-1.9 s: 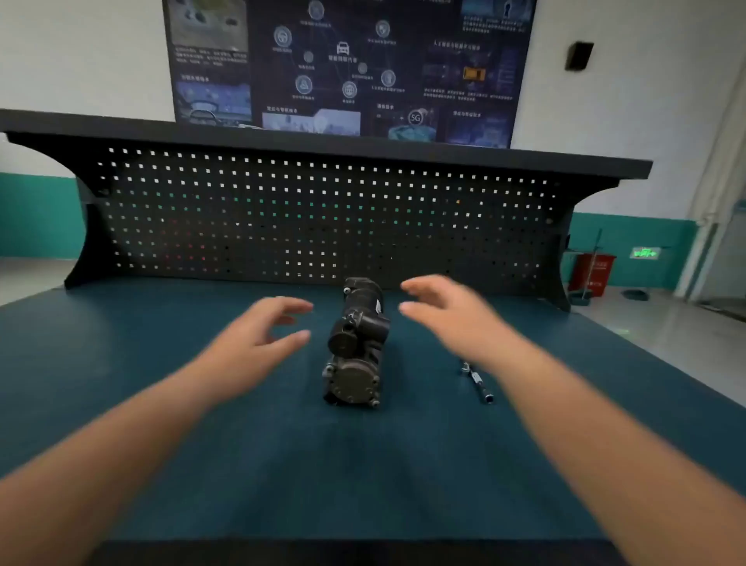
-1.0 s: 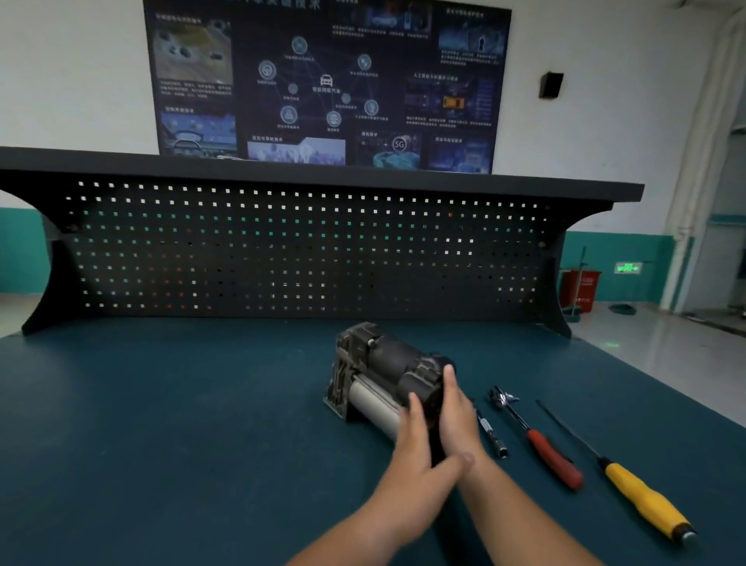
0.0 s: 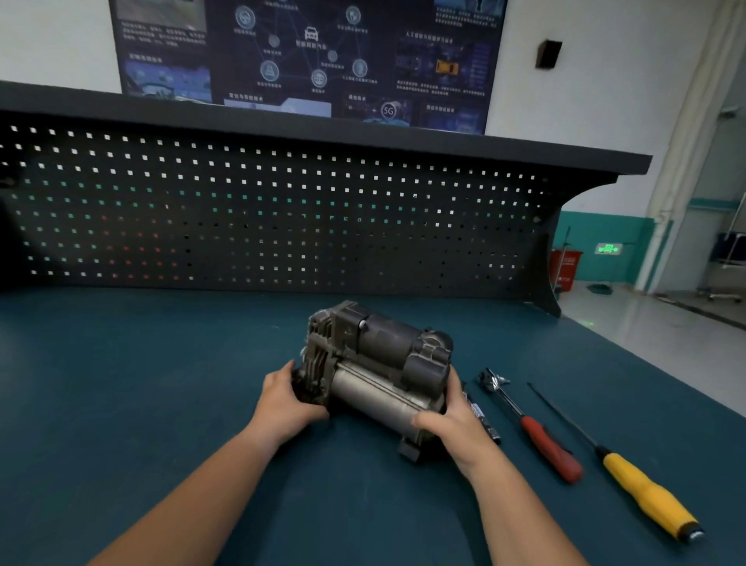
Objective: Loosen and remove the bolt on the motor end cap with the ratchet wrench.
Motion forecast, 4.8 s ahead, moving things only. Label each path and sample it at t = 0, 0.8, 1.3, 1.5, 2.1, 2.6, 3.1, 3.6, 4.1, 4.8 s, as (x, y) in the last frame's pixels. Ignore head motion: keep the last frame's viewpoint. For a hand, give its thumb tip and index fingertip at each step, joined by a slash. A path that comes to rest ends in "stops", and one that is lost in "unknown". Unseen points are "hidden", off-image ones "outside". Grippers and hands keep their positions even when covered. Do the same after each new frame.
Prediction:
black and gray motor assembly: (373, 371) (360, 378) (351, 389) (342, 398) (299, 384) (317, 454) (301, 466) (349, 448) stops
red-handled ratchet wrench: (529, 422) (529, 422) (529, 422) (529, 422) (529, 422) (529, 422) (529, 422) (529, 422) (521, 411) outside
left hand: (328, 412)/(291, 360) (323, 446)/(252, 388) (322, 419)/(269, 377) (277, 402)/(245, 374) (423, 402)/(401, 333) (342, 454)/(332, 403) (289, 518)/(270, 477) (341, 447)/(305, 437) (430, 536)/(469, 526) (499, 541)/(450, 459)
right hand: (413, 424)/(416, 363) (415, 415)/(425, 374) (402, 438)/(423, 387) (369, 490)/(411, 414) (343, 487)/(398, 407) (352, 508)/(361, 437) (338, 501)/(339, 438) (407, 492)/(419, 428) (509, 415)/(524, 404) outside

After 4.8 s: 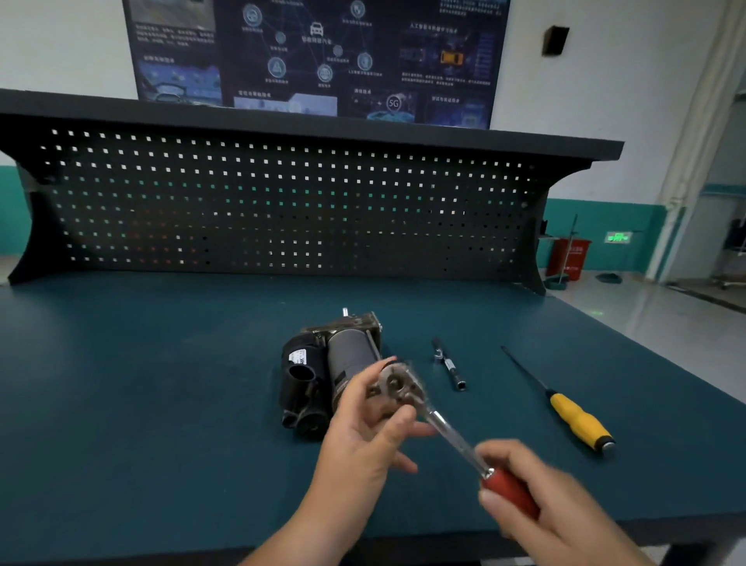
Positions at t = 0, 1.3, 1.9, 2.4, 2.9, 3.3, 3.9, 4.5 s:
red-handled ratchet wrench: (466, 450) (454, 561) (512, 444) (488, 423) (487, 401) (486, 403) (461, 351) (406, 342)
left hand: (422, 407)/(399, 367) (400, 488)/(390, 441) (416, 423)/(426, 435) (399, 391)/(418, 398) (398, 390)/(418, 392) (392, 391)/(410, 387) (403, 394)/(418, 404) (403, 403)/(409, 403)
right hand: (473, 493)/(468, 466) outside/(468, 562) (562, 382)/(556, 413) (529, 377)/(530, 399) (521, 351)/(523, 374) (520, 357)/(520, 378) (454, 290)/(473, 307) (366, 304)/(379, 317)

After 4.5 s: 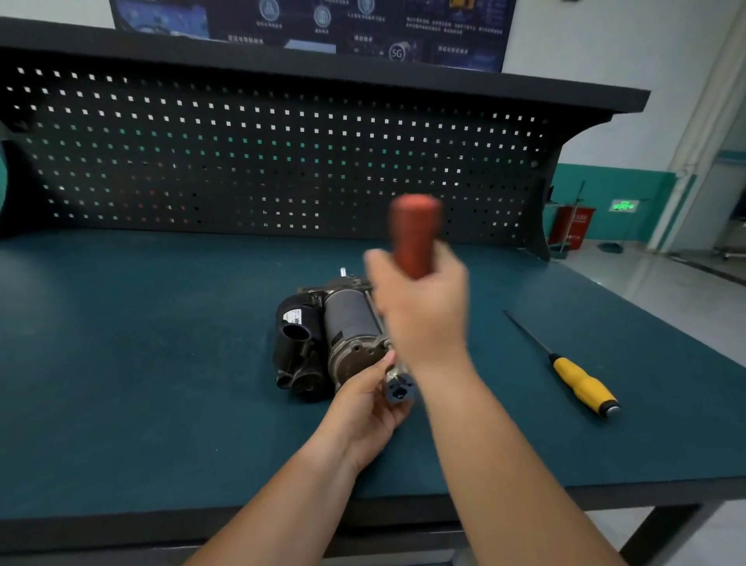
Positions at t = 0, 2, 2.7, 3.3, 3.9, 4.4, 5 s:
red-handled ratchet wrench: (408, 298) (355, 285) (338, 286) (490, 357) (363, 293) (452, 298) (472, 309)
right hand: (365, 255)/(380, 268) (300, 255)/(325, 272) (286, 268)/(306, 276) (531, 306)/(531, 323) (302, 253)/(319, 265) (448, 220)/(461, 235) (494, 233)/(497, 248)

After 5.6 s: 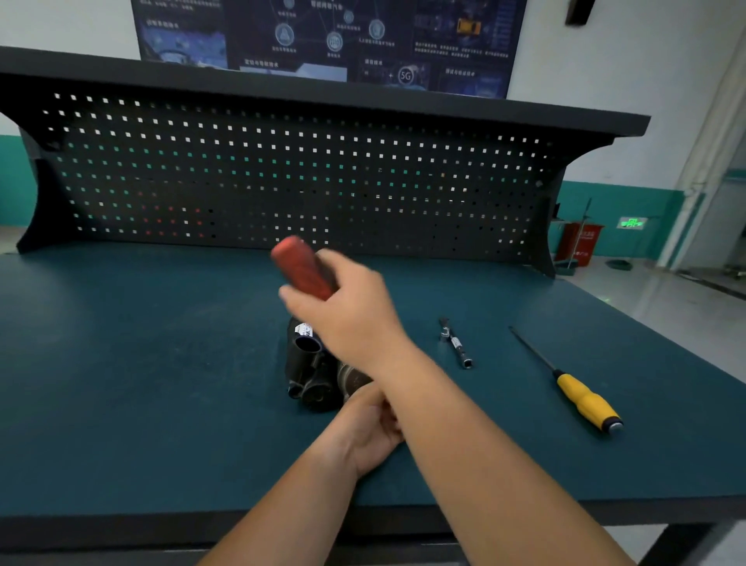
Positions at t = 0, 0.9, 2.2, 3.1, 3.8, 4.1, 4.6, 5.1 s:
red-handled ratchet wrench: (336, 306) (409, 296) (310, 326) (426, 291) (454, 319) (446, 302) (376, 274) (449, 319)
left hand: (416, 383)/(405, 387) (409, 367)/(416, 376) (400, 385)/(396, 385) (388, 328)/(391, 348) (390, 327)/(385, 343) (389, 327)/(386, 345) (382, 342)/(379, 342) (383, 321)/(393, 336)
right hand: (279, 289)/(304, 297) (367, 229)/(384, 239) (254, 318)/(280, 320) (422, 231)/(427, 243) (498, 274)/(484, 284) (479, 248)/(469, 261) (340, 232)/(346, 230) (481, 280)/(475, 292)

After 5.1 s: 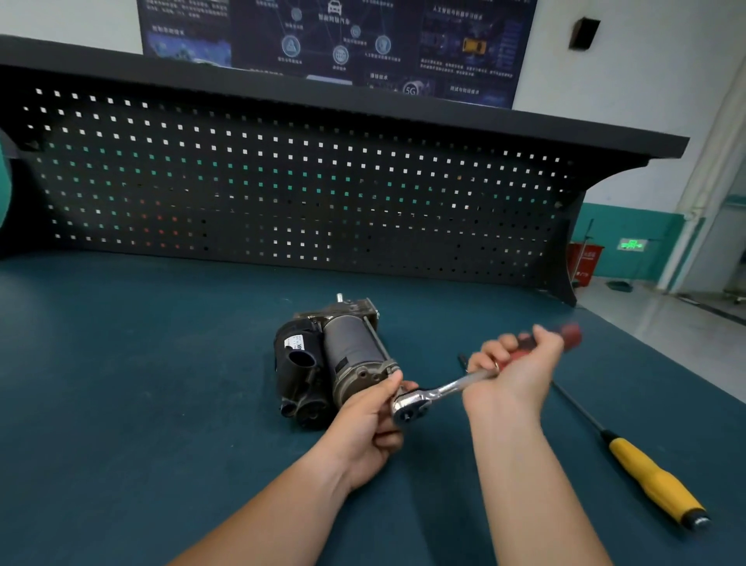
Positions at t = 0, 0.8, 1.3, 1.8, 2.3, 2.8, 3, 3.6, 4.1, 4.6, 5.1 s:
red-handled ratchet wrench: (487, 373) (489, 350) (490, 354) (388, 323) (494, 384) (398, 314) (352, 346) (486, 365) (426, 355) (481, 364) (483, 362)
left hand: (403, 372)/(417, 392) (415, 384)/(436, 387) (415, 373)/(407, 402) (405, 401)/(394, 406) (414, 377)/(419, 401) (408, 386)/(400, 406) (398, 397)/(400, 403) (412, 369)/(408, 399) (411, 396)/(402, 405) (411, 371)/(423, 393) (419, 382)/(420, 393)
right hand: (526, 324)/(520, 340) (525, 285)/(512, 301) (533, 296)/(520, 313) (333, 295)/(358, 307) (526, 341)/(527, 358) (339, 285)/(365, 290) (298, 341)/(324, 345) (508, 312)/(508, 329) (386, 333)/(397, 360) (489, 317)/(484, 343) (489, 311)/(485, 337)

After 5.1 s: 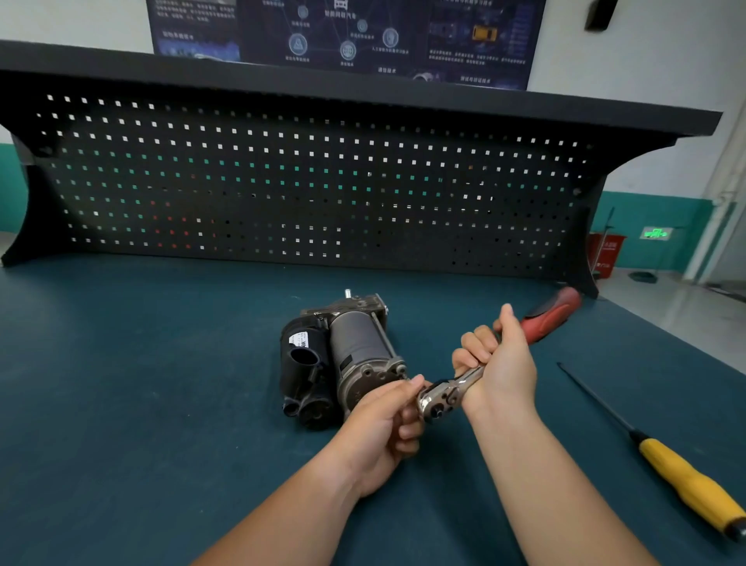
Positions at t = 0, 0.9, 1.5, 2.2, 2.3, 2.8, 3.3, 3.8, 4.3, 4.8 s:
red-handled ratchet wrench: (498, 358) (486, 343) (496, 341) (503, 353) (490, 342) (499, 354) (450, 357) (499, 358) (496, 343) (440, 351)
left hand: (428, 381)/(430, 391) (428, 377)/(408, 404) (430, 376)/(413, 404) (427, 372)/(416, 409) (429, 381)/(412, 415) (424, 371)/(412, 403) (424, 394)/(409, 413) (427, 368)/(406, 409) (428, 375)/(410, 403) (436, 401)/(417, 409)
right hand: (503, 304)/(500, 332) (458, 293)/(464, 316) (487, 289)/(490, 318) (510, 299)/(506, 325) (469, 288)/(475, 311) (502, 299)/(500, 326) (411, 322)/(421, 344) (507, 307)/(506, 332) (488, 288)/(490, 312) (394, 324)/(409, 336)

